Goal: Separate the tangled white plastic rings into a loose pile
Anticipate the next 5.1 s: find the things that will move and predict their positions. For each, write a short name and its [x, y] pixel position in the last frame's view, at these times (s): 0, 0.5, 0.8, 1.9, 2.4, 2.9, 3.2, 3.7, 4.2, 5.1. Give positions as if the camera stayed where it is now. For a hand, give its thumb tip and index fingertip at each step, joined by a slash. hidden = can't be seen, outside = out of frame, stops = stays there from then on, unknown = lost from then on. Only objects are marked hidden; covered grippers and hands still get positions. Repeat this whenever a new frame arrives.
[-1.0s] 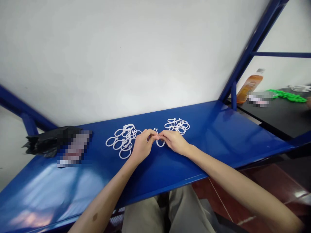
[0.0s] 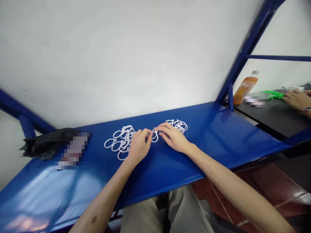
white plastic ring: [158, 131] [177, 116] [179, 120] [178, 123] hidden hidden hidden hidden hidden hidden
white plastic ring: [154, 137] [154, 137] [154, 137] [154, 137] [156, 133] [160, 137] [156, 135] [156, 139] [155, 143] [182, 122]
left hand: [151, 134]/[152, 135] [153, 136]/[151, 129] [155, 140]/[152, 131] [155, 140]/[153, 136] [156, 138]/[155, 138] [158, 137]/[158, 136] [154, 132]/[155, 132] [154, 137]/[158, 134] [156, 138]/[157, 134] [156, 140]/[155, 138]
right hand: [161, 133]/[154, 129] [180, 117]/[180, 118] [181, 118]/[180, 119] [180, 119]/[180, 121] [168, 124]/[168, 124] [159, 133]/[161, 133] [158, 135]/[157, 133] [158, 139]/[158, 141] [159, 139]/[159, 140] [184, 119]/[185, 121]

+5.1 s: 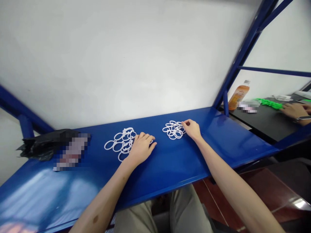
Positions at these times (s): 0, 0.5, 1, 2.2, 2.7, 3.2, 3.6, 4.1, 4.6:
white plastic ring: [150, 141] [153, 140] [158, 137] [159, 138] [180, 125] hidden hidden hidden hidden
white plastic ring: hidden hidden hidden hidden hidden hidden [136, 133] [156, 142] [155, 137]
left hand: [155, 142]/[155, 140] [154, 142]/[154, 143] [158, 141]/[158, 142] [157, 138]/[159, 135] [141, 136]/[139, 134] [138, 137]/[140, 136] [140, 137]/[143, 135] [151, 136]/[150, 134] [151, 134]/[151, 134]
right hand: [183, 122]/[183, 125] [182, 120]/[181, 122] [161, 134]/[162, 135] [159, 137]/[160, 137] [182, 123]/[185, 126] [184, 118]/[185, 125] [172, 125]/[174, 129] [159, 141]/[157, 134] [160, 140]/[156, 131]

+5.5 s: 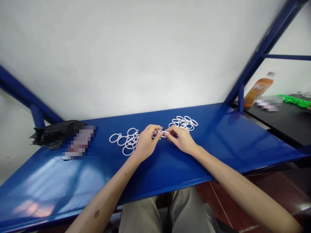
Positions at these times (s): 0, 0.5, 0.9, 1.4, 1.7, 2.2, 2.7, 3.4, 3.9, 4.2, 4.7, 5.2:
white plastic ring: [164, 133] [165, 142] [191, 121] hidden hidden hidden hidden hidden hidden hidden hidden hidden
white plastic ring: hidden hidden [155, 136] [154, 133] [154, 129] [167, 136] [168, 137] [169, 136] [169, 140] [167, 139] [169, 143] [181, 124]
white plastic ring: hidden hidden hidden hidden hidden hidden [163, 138] [155, 136] hidden hidden hidden hidden
left hand: [161, 133]/[162, 129] [165, 137]/[163, 138] [158, 137]/[158, 135] [154, 131]/[156, 130] [152, 128]/[155, 126] [163, 133]/[164, 129] [164, 140]/[165, 138] [154, 132]/[160, 131] [162, 135]/[165, 137] [161, 134]/[166, 136] [161, 138]/[164, 141] [159, 134]/[158, 133]
right hand: [165, 134]/[165, 134] [165, 138]/[164, 142] [193, 118]/[189, 119] [193, 119]/[188, 119] [183, 120]/[179, 119] [166, 133]/[165, 133] [166, 133]/[165, 134] [168, 132]/[165, 132] [166, 135]/[166, 139] [167, 134]/[166, 136] [168, 138]/[166, 142] [181, 123]/[179, 124]

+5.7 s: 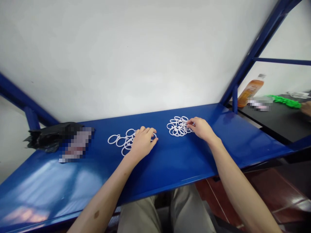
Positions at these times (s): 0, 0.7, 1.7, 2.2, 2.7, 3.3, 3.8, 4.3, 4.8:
white plastic ring: [153, 136] [160, 134] [164, 143] [165, 147] [178, 127] hidden hidden hidden hidden
white plastic ring: [146, 133] [146, 133] [146, 133] [146, 133] [146, 133] [148, 133] [162, 132] [162, 134] [162, 138]
left hand: [156, 138]/[156, 134] [164, 138]/[163, 130] [158, 138]/[162, 140] [160, 140]/[162, 143] [147, 132]/[146, 130] [150, 135]/[149, 138] [162, 134]/[160, 137] [161, 131]/[162, 130] [161, 135]/[165, 136]
right hand: [188, 125]/[187, 126] [164, 135]/[164, 133] [165, 141]/[164, 144] [166, 142]/[164, 146] [176, 125]/[175, 127] [177, 122]/[177, 123] [165, 133]/[165, 130] [166, 133]/[166, 134] [165, 138]/[165, 139]

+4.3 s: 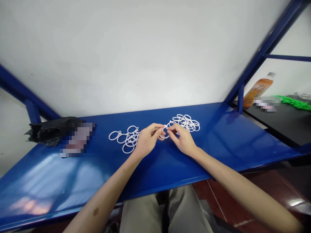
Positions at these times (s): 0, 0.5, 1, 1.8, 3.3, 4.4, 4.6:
white plastic ring: [165, 132] [164, 136] [162, 140] [183, 121] hidden hidden hidden
white plastic ring: hidden hidden hidden hidden [166, 139] [183, 121] [184, 121]
left hand: [163, 128]/[164, 127] [163, 133]/[167, 133] [162, 135]/[166, 132] [142, 130]/[143, 128] [165, 135]/[163, 136] [138, 134]/[145, 130] [140, 132]/[147, 130]
right hand: [169, 131]/[168, 132] [168, 136]/[167, 137] [167, 137]/[164, 136] [180, 119]/[179, 120] [166, 134]/[165, 136] [182, 119]/[182, 120] [183, 119]/[182, 120]

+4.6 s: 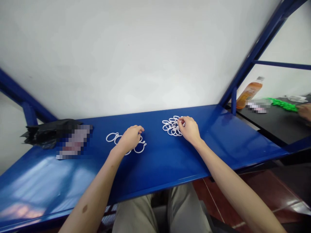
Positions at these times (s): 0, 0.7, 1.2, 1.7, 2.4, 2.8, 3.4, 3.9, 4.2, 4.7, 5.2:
white plastic ring: hidden [144, 135] [163, 134] [165, 135] [163, 139] [163, 137] [186, 122] hidden hidden hidden hidden
white plastic ring: hidden hidden hidden [153, 136] hidden hidden [154, 138] [148, 132] [158, 132] [161, 136] [164, 137]
left hand: [138, 134]/[144, 132] [146, 131]/[148, 132] [164, 142]/[164, 133] [159, 138]/[157, 134] [159, 134]/[159, 136] [158, 135]/[159, 134] [151, 136]/[154, 136] [147, 125]/[152, 126] [156, 132]/[160, 133] [158, 133]/[161, 134] [159, 136]/[160, 134]
right hand: [179, 121]/[178, 122] [167, 131]/[165, 132] [165, 132]/[162, 128] [167, 130]/[167, 131] [163, 135]/[164, 138] [163, 134]/[163, 135] [187, 119]/[186, 119] [161, 137]/[161, 130] [162, 135]/[162, 135] [163, 134]/[164, 136] [165, 132]/[163, 134]

